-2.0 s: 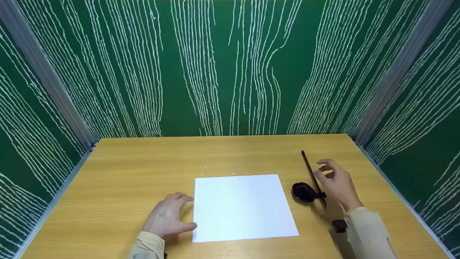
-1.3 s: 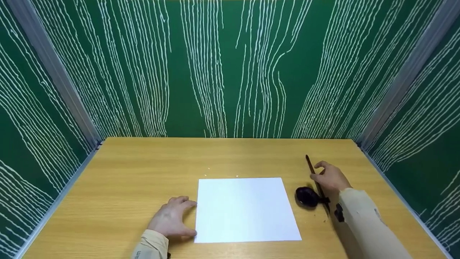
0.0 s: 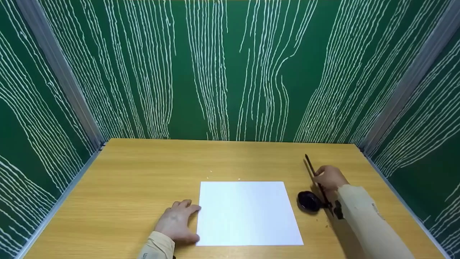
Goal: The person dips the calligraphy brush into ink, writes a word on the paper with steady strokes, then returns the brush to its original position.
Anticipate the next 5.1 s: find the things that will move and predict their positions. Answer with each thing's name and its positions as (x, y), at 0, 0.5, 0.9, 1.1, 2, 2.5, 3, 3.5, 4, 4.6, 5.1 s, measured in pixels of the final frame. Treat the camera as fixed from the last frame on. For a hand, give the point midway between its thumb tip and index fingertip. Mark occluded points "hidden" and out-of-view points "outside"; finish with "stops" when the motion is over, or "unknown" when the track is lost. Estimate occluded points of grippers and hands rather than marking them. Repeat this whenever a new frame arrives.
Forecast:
dark wooden calligraphy brush: (318, 181) (320, 172) (330, 166) (333, 165) (329, 173) (330, 172) (333, 172) (337, 172) (343, 170) (340, 171) (339, 171)
right hand: (323, 176) (326, 162) (338, 156) (342, 159) (336, 171) (338, 172) unknown

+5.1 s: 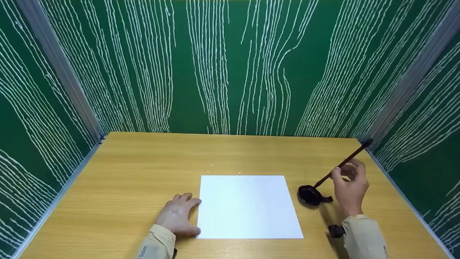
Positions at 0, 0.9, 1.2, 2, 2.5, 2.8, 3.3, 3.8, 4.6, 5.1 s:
dark wooden calligraphy brush: (341, 165) (320, 157) (303, 157) (282, 156) (267, 157) (259, 157) (244, 158) (232, 160) (222, 162) (221, 162)
right hand: (349, 163) (330, 154) (313, 154) (291, 153) (276, 154) (267, 153) (252, 154) (240, 157) (229, 160) (229, 160)

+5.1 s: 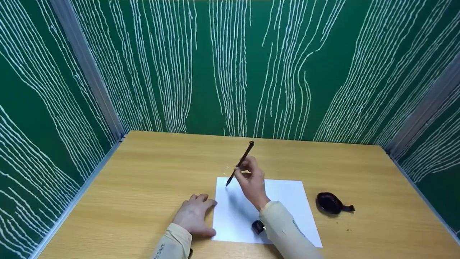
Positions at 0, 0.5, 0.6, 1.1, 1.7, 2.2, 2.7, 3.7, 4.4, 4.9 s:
dark wooden calligraphy brush: (239, 165) (239, 165) (239, 165) (238, 166) (237, 166) (238, 167) (236, 169) (233, 175) (237, 169) (241, 165)
right hand: (247, 163) (246, 163) (246, 164) (246, 164) (245, 165) (246, 165) (244, 167) (240, 173) unknown

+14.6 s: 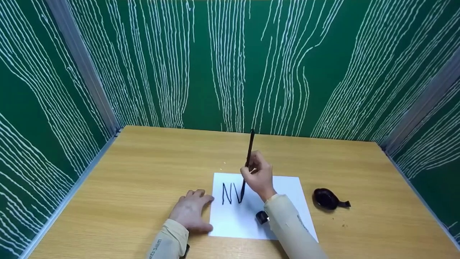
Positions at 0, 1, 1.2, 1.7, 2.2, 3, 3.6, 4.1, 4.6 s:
dark wooden calligraphy brush: hidden (249, 165) (250, 163) (251, 162) (252, 160) (256, 158) stops

